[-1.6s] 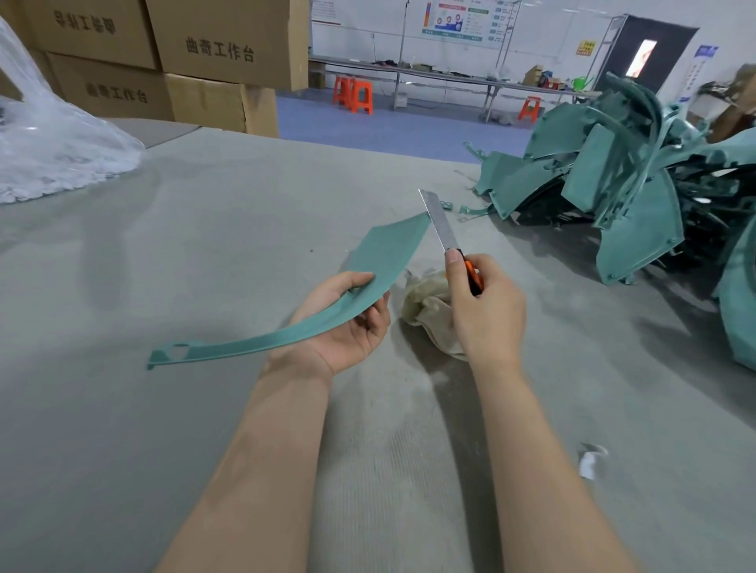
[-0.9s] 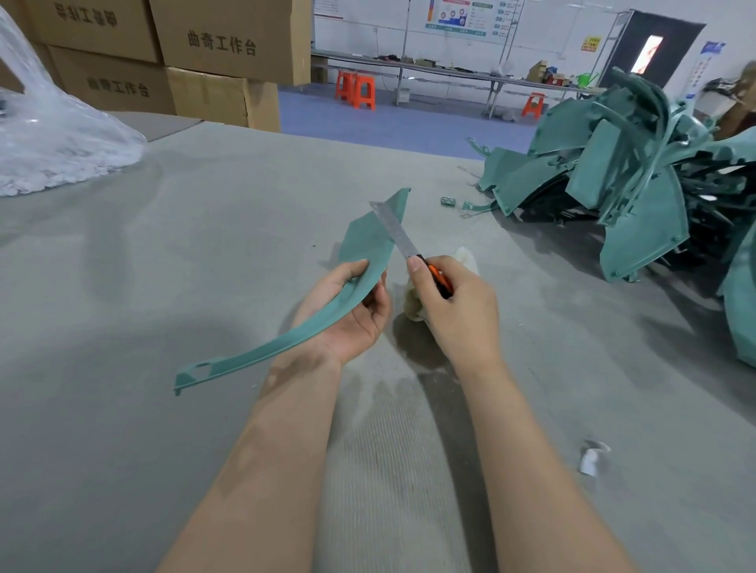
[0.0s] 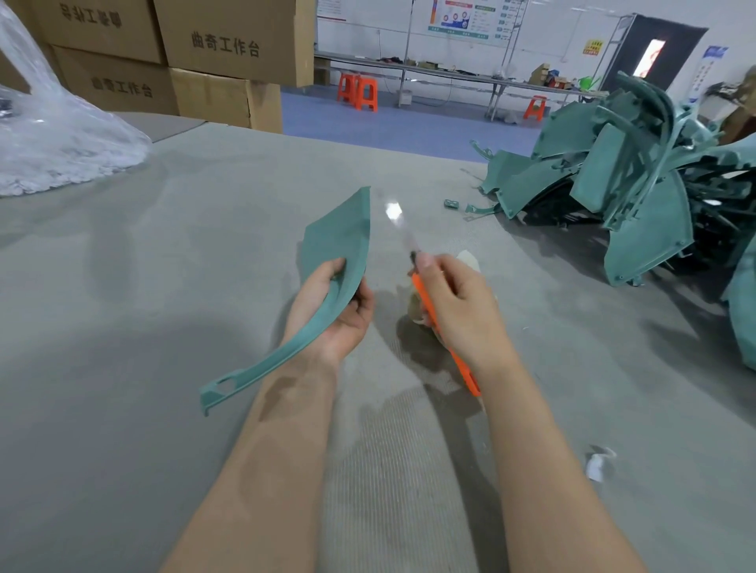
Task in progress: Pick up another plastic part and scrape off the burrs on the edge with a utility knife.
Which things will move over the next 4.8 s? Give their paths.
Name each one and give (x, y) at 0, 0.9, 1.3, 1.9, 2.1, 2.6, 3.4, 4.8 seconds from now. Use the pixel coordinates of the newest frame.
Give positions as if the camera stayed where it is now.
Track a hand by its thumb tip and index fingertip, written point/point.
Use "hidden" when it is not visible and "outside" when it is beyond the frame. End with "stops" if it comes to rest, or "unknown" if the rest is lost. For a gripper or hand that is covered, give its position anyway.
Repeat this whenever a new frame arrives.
teal curved plastic part: (343, 254) (382, 264) (379, 265) (373, 258) (365, 258) (345, 248) (292, 248) (377, 231)
orange utility knife: (428, 298) (478, 270) (450, 277) (433, 285) (417, 293) (396, 302) (362, 327) (469, 297)
left hand: (355, 256)/(357, 255) (387, 277)/(397, 274) (384, 272)/(392, 268) (380, 265)/(386, 266) (369, 263)/(377, 262) (349, 254)/(351, 262) (301, 255)/(310, 254) (379, 241)/(393, 239)
right hand: (416, 254)/(412, 286) (455, 250)/(455, 270) (426, 260)/(426, 278) (405, 272)/(410, 291) (386, 282)/(398, 303) (366, 294)/(376, 310) (329, 329)/(339, 345) (434, 274)/(436, 292)

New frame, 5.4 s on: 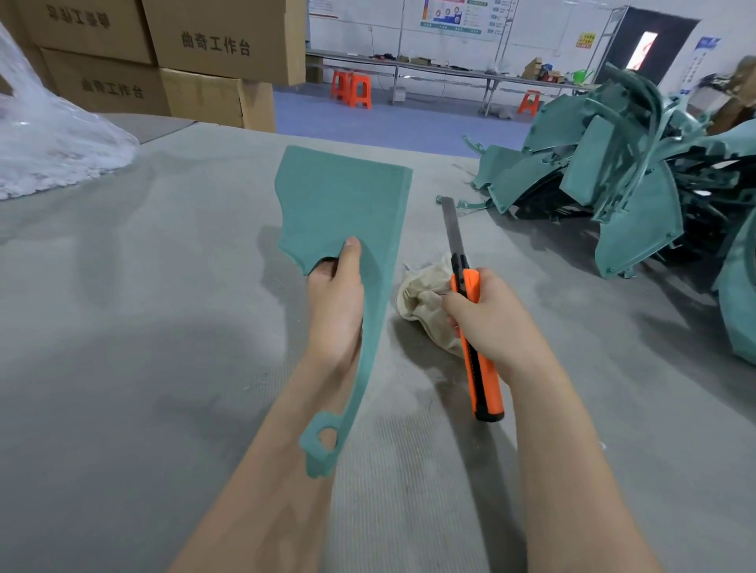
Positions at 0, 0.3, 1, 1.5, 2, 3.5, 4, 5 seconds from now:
teal curved plastic part: (350, 225) (338, 226) (334, 232) (333, 233) (334, 234) (342, 234) (368, 229) (392, 246)
orange utility knife: (469, 305) (462, 312) (458, 314) (462, 306) (464, 300) (416, 294) (436, 283) (503, 266)
left hand: (351, 239)/(362, 233) (342, 240)/(355, 238) (338, 242)/(350, 242) (338, 244)/(350, 242) (340, 245)/(352, 244) (356, 243)/(354, 244) (373, 245)/(375, 250) (396, 260)/(399, 262)
right hand: (439, 293)/(448, 293) (439, 277)/(434, 305) (453, 252)/(448, 311) (436, 261)/(445, 306) (432, 268)/(454, 311) (376, 282)/(402, 306) (400, 264)/(413, 291) (482, 234)/(500, 287)

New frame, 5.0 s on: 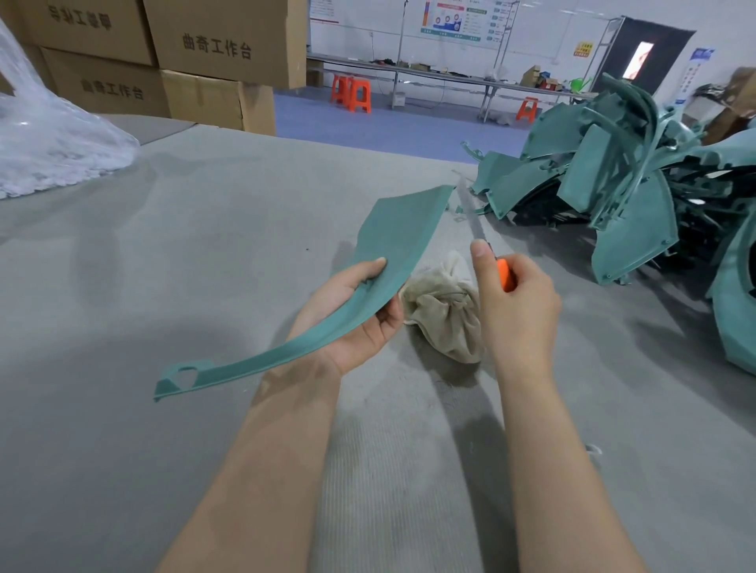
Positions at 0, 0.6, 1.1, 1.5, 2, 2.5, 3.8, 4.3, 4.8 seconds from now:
teal curved plastic part: (392, 250) (366, 250) (398, 257) (397, 258) (382, 257) (364, 240) (301, 216) (339, 215) (363, 240)
orange utility knife: (501, 272) (484, 288) (488, 287) (483, 295) (434, 311) (403, 321) (439, 337) (477, 327) (513, 317)
left hand: (395, 264)/(399, 266) (369, 259)/(365, 257) (395, 276)/(393, 277) (393, 279)/(394, 281) (383, 269)/(390, 270) (371, 260)/(367, 263) (348, 229)/(338, 222) (348, 236)/(375, 260) (336, 236)/(338, 229)
right hand: (481, 240)/(498, 292) (488, 239)/(474, 256) (495, 233)/(478, 284) (486, 239)/(475, 291) (420, 264)/(425, 312) (386, 283)/(403, 330) (389, 305)/(379, 298) unknown

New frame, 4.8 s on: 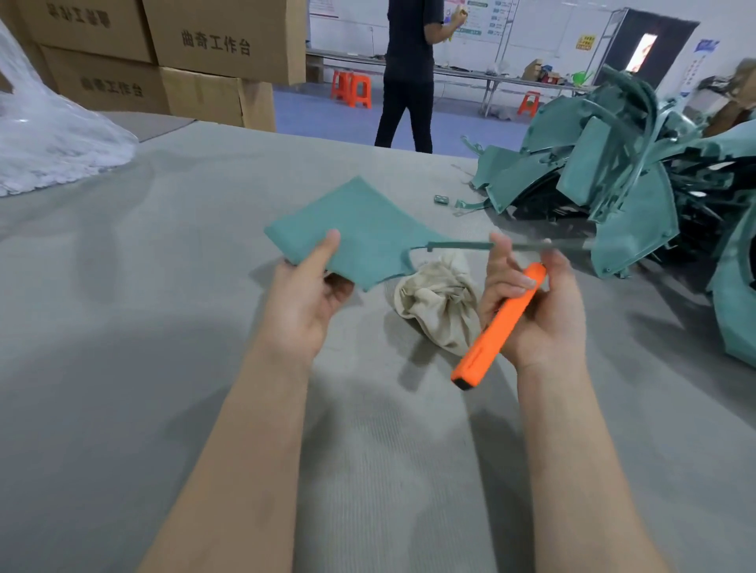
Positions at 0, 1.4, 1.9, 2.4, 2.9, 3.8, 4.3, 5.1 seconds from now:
teal curved plastic part: (360, 234) (368, 237) (385, 242) (382, 244) (360, 239) (355, 231) (344, 223) (396, 283)
orange utility knife: (510, 310) (451, 284) (459, 282) (446, 293) (417, 315) (408, 299) (383, 313) (505, 289)
left hand: (334, 230)/(335, 223) (352, 245)/(357, 241) (371, 249)/(375, 248) (368, 252)/(383, 248) (351, 244)/(352, 246) (343, 240)/(357, 240) (338, 253)/(348, 230) (366, 277)/(388, 274)
right hand: (531, 245)/(493, 245) (436, 240)/(445, 295) (463, 232)/(462, 289) (440, 237)/(447, 296) (398, 259)/(405, 322) (397, 252)/(410, 308) (356, 277)/(379, 326) (495, 233)/(494, 241)

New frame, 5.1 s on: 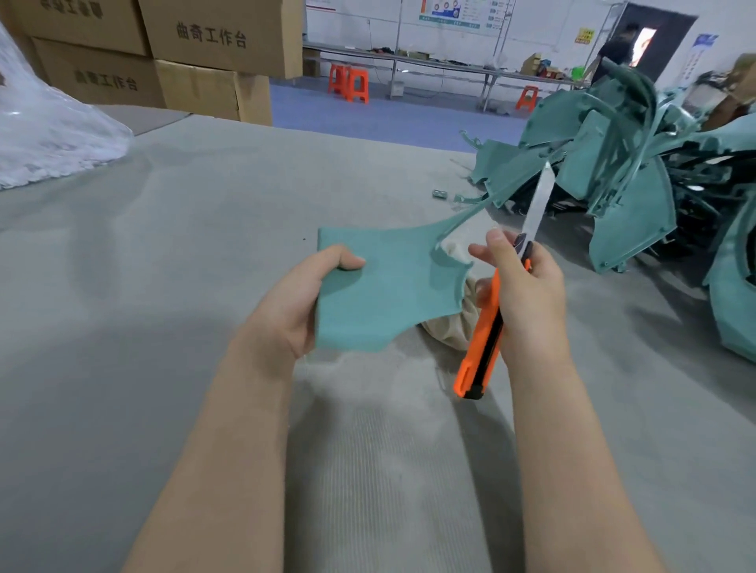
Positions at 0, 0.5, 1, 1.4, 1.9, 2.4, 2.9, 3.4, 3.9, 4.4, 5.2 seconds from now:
teal curved plastic part: (396, 278) (378, 241) (380, 209) (399, 260) (400, 261) (404, 264) (396, 248) (401, 248) (410, 259) (390, 274) (400, 253)
orange utility knife: (504, 284) (498, 282) (469, 279) (471, 290) (445, 286) (452, 281) (494, 304) (487, 304) (474, 316) (428, 318) (449, 315)
left hand: (365, 271)/(387, 268) (355, 243)/(370, 231) (369, 235)/(382, 233) (375, 276)/(395, 264) (374, 276)/(394, 260) (377, 277)/(398, 261) (367, 265)/(387, 247) (371, 264)/(391, 248) (381, 274)/(404, 258) (371, 284)/(398, 269) (370, 274)/(394, 254)
right hand: (495, 227)/(493, 236) (486, 227)/(485, 243) (457, 217)/(454, 240) (438, 238)/(445, 269) (409, 263)/(416, 272) (424, 257)/(430, 272) (463, 275)/(465, 286) (490, 233)/(465, 262) (460, 246)/(456, 286) (403, 262)/(407, 301) (426, 254)/(427, 294)

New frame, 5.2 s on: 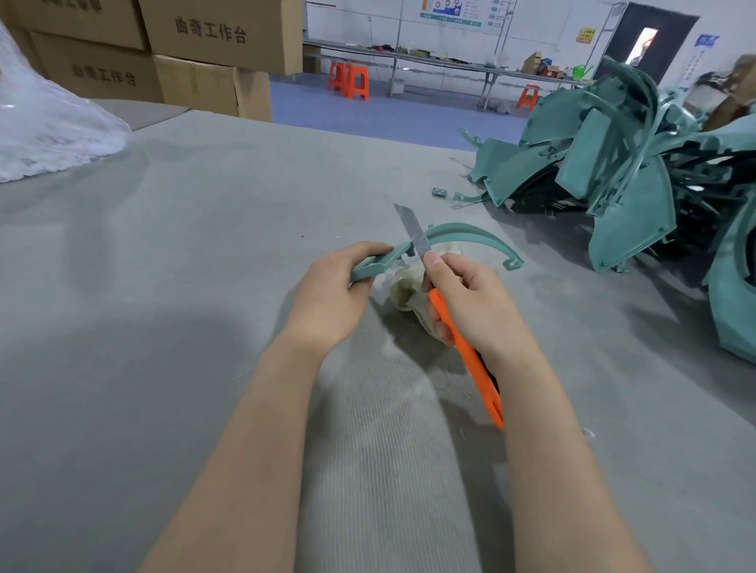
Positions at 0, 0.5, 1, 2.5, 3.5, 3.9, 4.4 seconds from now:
teal curved plastic part: (399, 250) (393, 247) (381, 230) (362, 236) (356, 230) (352, 224) (335, 224)
orange utility knife: (448, 313) (417, 320) (436, 287) (465, 298) (468, 296) (454, 305) (407, 315)
left hand: (369, 271)/(393, 251) (357, 270)/(383, 249) (351, 261)/(365, 222) (354, 231)/(359, 232) (346, 226)/(347, 219) (346, 224)/(346, 214) (322, 222)/(327, 221)
right hand: (426, 252)/(426, 292) (391, 263)/(400, 305) (380, 249)/(403, 246) (455, 236)/(458, 290) (458, 231)/(454, 281) (438, 241)/(447, 295) (382, 274)/(406, 318)

